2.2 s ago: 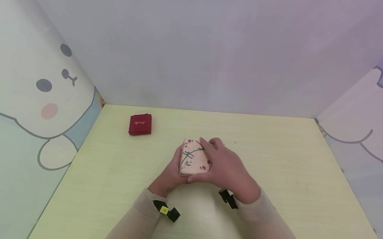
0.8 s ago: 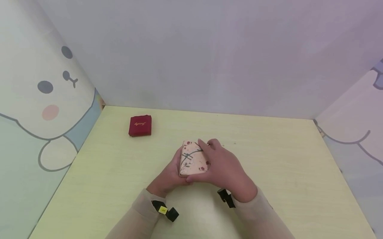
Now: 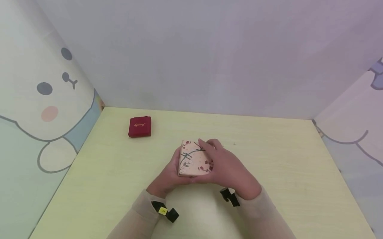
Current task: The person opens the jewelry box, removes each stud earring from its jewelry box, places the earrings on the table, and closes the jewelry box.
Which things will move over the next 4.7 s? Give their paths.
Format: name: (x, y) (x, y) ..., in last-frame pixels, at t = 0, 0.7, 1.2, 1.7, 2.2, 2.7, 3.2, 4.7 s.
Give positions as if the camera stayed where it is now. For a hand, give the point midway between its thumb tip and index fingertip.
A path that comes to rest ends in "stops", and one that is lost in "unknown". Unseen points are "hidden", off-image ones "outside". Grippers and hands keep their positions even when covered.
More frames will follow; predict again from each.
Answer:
floral patterned box lid: (196, 158) (199, 156) (199, 157) (201, 158) (208, 154) (220, 138) (226, 123) (227, 124)
left hand: (191, 161) (192, 158) (191, 158) (192, 160) (202, 154) (214, 140) (225, 126) (227, 129)
right hand: (195, 161) (199, 160) (200, 160) (202, 161) (210, 157) (222, 142) (228, 126) (228, 126)

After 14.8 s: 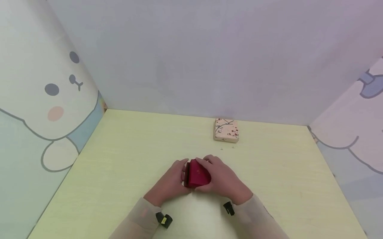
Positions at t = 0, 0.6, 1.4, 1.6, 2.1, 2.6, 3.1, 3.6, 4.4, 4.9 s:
red box lid with gold lettering: (199, 172) (199, 169) (203, 140) (200, 135) (196, 130) stops
right hand: (196, 177) (196, 173) (200, 143) (198, 138) (193, 131) (193, 129) (192, 131) (192, 130) (191, 129) (198, 148)

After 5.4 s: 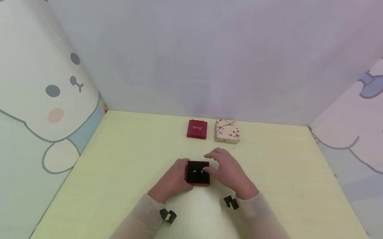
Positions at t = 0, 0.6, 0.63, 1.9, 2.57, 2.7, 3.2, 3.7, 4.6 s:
small silver stud earring: (202, 171) hidden hidden (202, 172) (202, 171) (202, 171) (202, 171) (203, 170) (235, 152)
right hand: (205, 165) (203, 171) (202, 171) (203, 173) (203, 175) (203, 175) (203, 175) (205, 174) (238, 153)

